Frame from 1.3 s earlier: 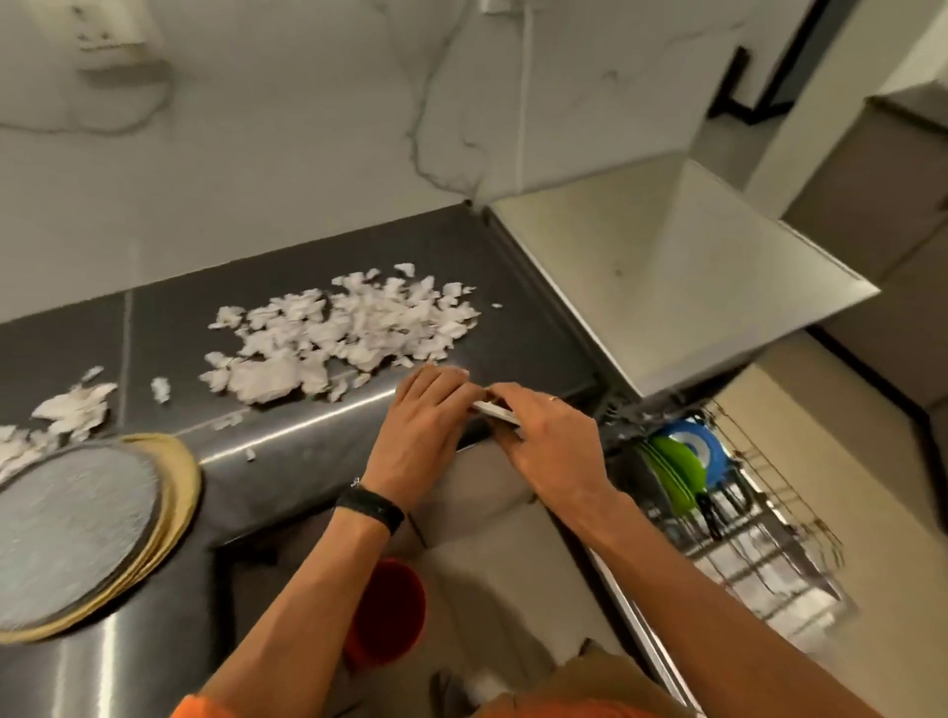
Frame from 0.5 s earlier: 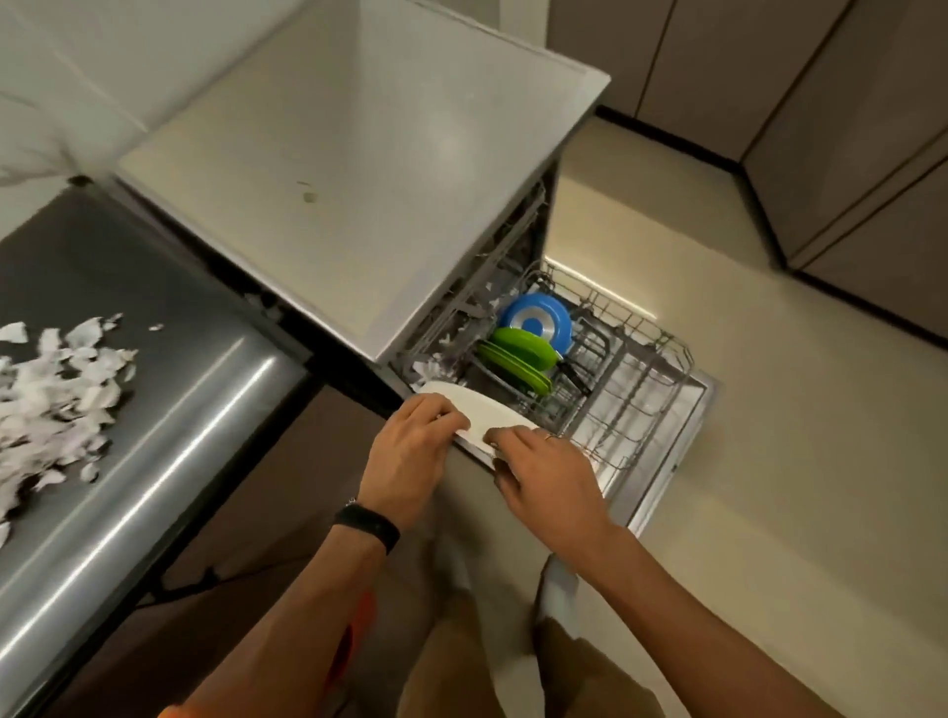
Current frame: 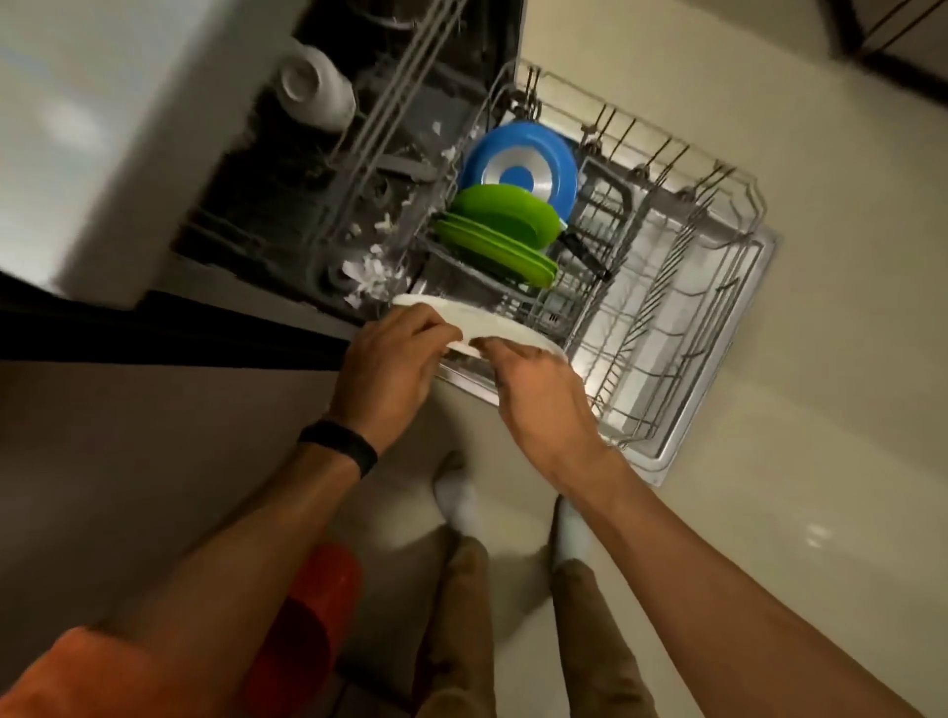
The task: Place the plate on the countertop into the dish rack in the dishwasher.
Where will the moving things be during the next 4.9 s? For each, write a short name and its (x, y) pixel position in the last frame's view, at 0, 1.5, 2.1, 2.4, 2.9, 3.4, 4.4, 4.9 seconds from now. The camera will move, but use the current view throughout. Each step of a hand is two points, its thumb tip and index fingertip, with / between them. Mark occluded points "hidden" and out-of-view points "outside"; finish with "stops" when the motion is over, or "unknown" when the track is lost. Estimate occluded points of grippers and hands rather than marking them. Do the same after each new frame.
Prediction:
white plate: (477, 329) (475, 315) (462, 300) (460, 296) (459, 292) (462, 282) stops
left hand: (427, 349)/(454, 336) (442, 314)/(463, 306) (433, 285)/(440, 280) (433, 287)/(437, 266) (427, 307)/(438, 270) (436, 330)/(444, 269) unknown
right hand: (509, 381)/(480, 348) (506, 360)/(487, 317) (500, 315)/(476, 285) (492, 306)/(475, 282) (482, 348)/(480, 291) (486, 357)/(485, 302) unknown

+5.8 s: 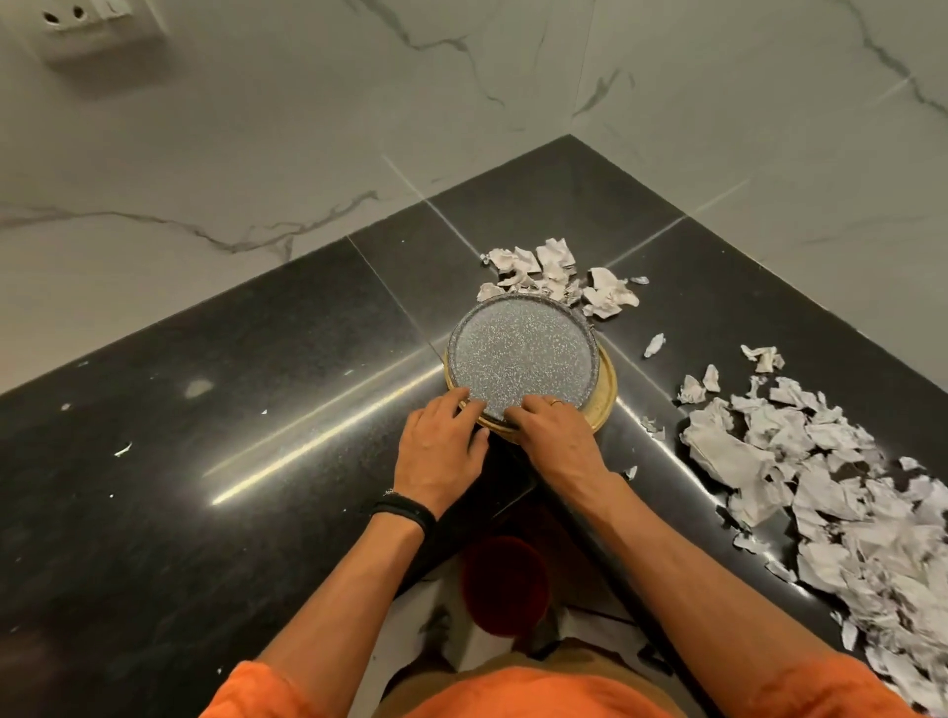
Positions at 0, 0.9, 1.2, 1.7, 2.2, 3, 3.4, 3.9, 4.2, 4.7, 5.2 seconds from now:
gray speckled plate: (523, 355) (550, 410) (628, 526) outside outside outside outside outside outside outside outside
left hand: (483, 434)/(480, 405) (478, 426)/(512, 393) (570, 484)/(594, 470) outside outside outside outside outside outside outside outside
right hand: (520, 436)/(512, 423) (561, 455)/(554, 453) (626, 574)/(632, 588) outside outside outside outside outside outside outside outside

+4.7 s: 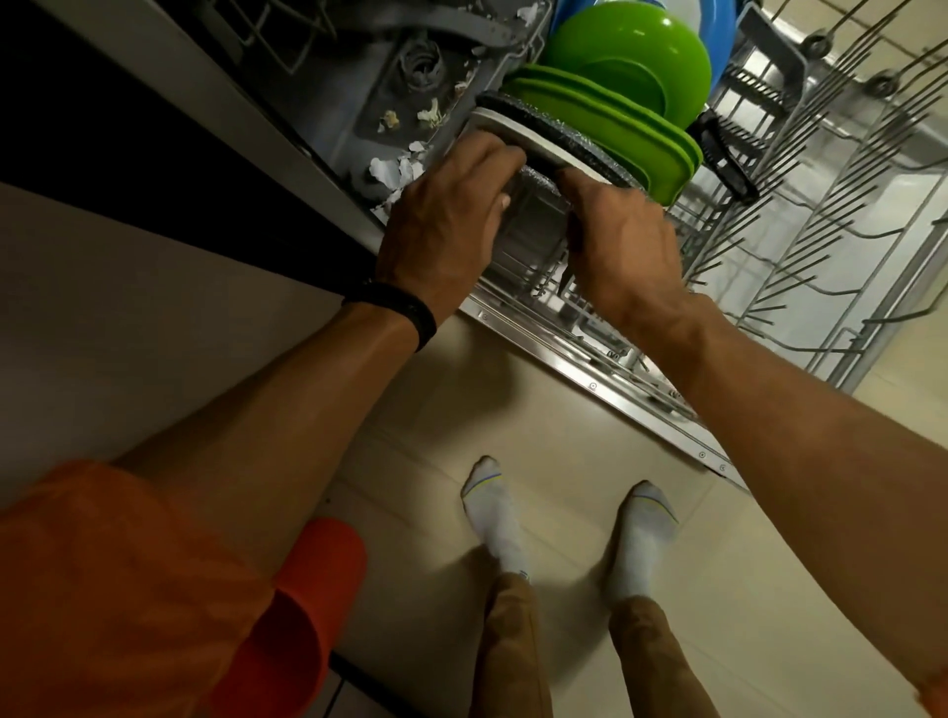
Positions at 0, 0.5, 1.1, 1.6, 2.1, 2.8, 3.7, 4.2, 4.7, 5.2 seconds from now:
left hand: (501, 190)/(517, 159) (482, 181)/(494, 151) (504, 235)/(535, 147) unknown
right hand: (594, 219)/(557, 163) (567, 306)/(584, 213) (586, 302)/(585, 225) unknown

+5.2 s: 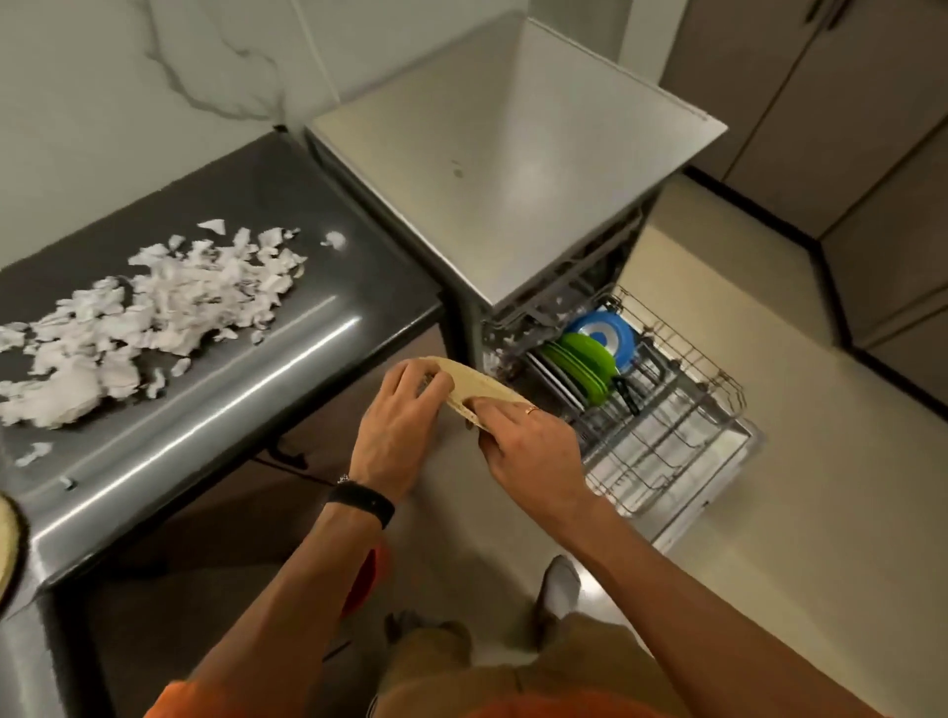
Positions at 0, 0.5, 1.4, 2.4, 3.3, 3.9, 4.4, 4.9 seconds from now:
tan plate: (480, 392) (557, 410) (541, 405) (534, 392) (539, 382) stops
left hand: (441, 411)/(447, 390) (518, 400)/(530, 391) (515, 393)/(525, 393) (514, 376)/(525, 373) (520, 381)/(524, 366) (526, 396)/(539, 378) (541, 391)/(554, 363) (464, 351)/(441, 302)
right hand: (483, 432)/(475, 404) (566, 429)/(558, 411) (550, 422)/(544, 403) (550, 411)/(544, 385) (542, 419)/(555, 391) (540, 422)/(547, 394) (567, 402)/(570, 368) (484, 356)/(480, 309)

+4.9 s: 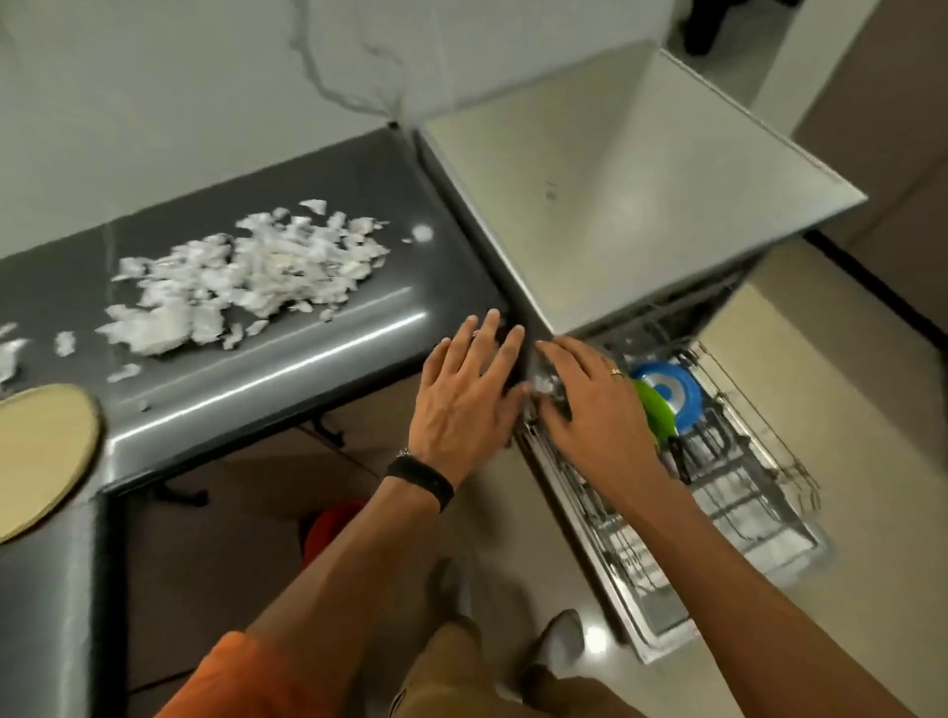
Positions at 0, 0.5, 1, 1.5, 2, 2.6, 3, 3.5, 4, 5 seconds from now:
tan plate: (30, 459) (30, 459) (30, 459) (34, 454) outside (195, 352) (436, 396) (592, 467) (593, 458) (580, 447)
left hand: (520, 381)/(510, 328) (143, 441)/(105, 400) outside outside outside (125, 374)/(117, 359) (390, 402)/(402, 387) (544, 442)/(564, 430) (557, 440)/(572, 441) (565, 434)/(575, 435)
right hand: (538, 391)/(547, 344) (187, 439)/(172, 386) (55, 510)/(20, 487) (103, 480)/(77, 484) (44, 436)/(8, 434) (203, 383)/(223, 354) (416, 425)/(415, 387) (606, 494)/(599, 468) (588, 478)/(584, 449) (588, 468)/(587, 440)

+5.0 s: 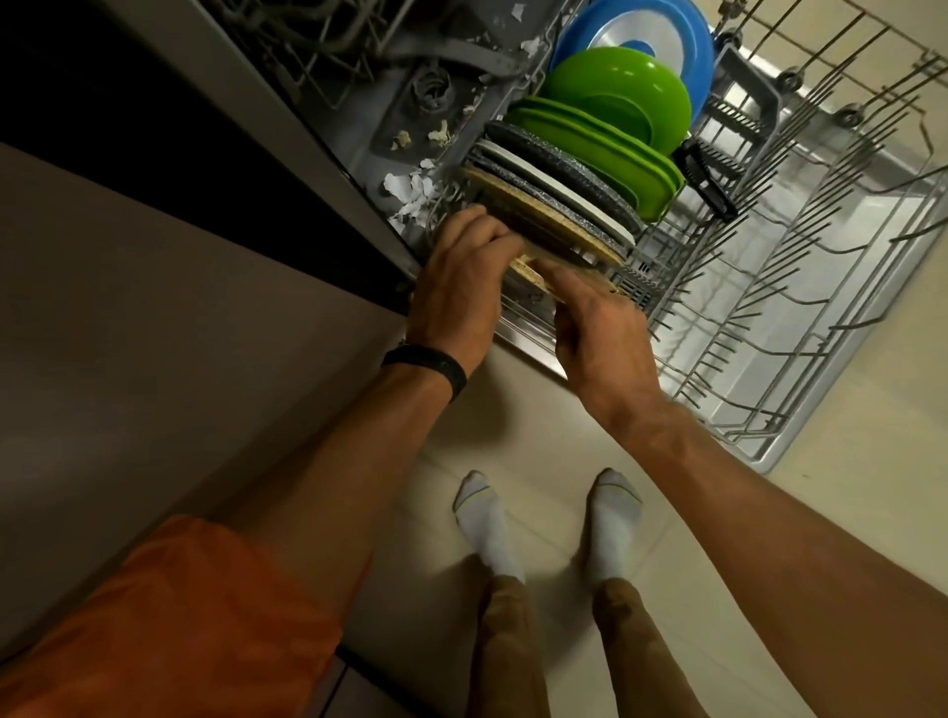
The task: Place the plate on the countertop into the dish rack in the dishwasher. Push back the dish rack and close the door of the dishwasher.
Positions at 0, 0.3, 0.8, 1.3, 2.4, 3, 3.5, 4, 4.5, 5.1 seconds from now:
white plate: (558, 189) (558, 189) (558, 189) (558, 189) (558, 189) (558, 189) (558, 189) (558, 189) (542, 172) (422, 101)
gray speckled plate: (550, 201) (550, 201) (550, 201) (550, 201) (550, 201) (550, 201) (550, 201) (550, 201) (533, 188) (414, 115)
tan plate: (542, 218) (542, 218) (542, 218) (542, 218) (542, 218) (542, 218) (542, 218) (542, 218) (520, 203) (403, 130)
tan plate: (533, 272) (524, 252) (520, 240) (518, 239) (539, 246) (539, 246) (539, 246) (539, 246) (515, 215) (397, 142)
gray wire dish rack: (689, 215) (689, 215) (689, 215) (689, 215) (689, 215) (689, 215) (689, 215) (688, 190) (642, 154) (543, 88)
left hand: (488, 266)/(510, 255) (488, 229)/(509, 226) (492, 230)/(496, 207) (484, 230)/(484, 192) (525, 262)/(528, 206) (758, 267)/(748, 213) outside/(913, 274) (900, 316)/(926, 306) (866, 290)/(840, 278) (717, 208)/(700, 188)
right hand: (574, 311)/(541, 250) (569, 282)/(535, 217) (555, 267)/(537, 214) (562, 296)/(556, 240) (591, 311)/(578, 229) (796, 235)/(806, 152) outside outside/(920, 253) (924, 226)/(877, 214) (793, 142)/(749, 134)

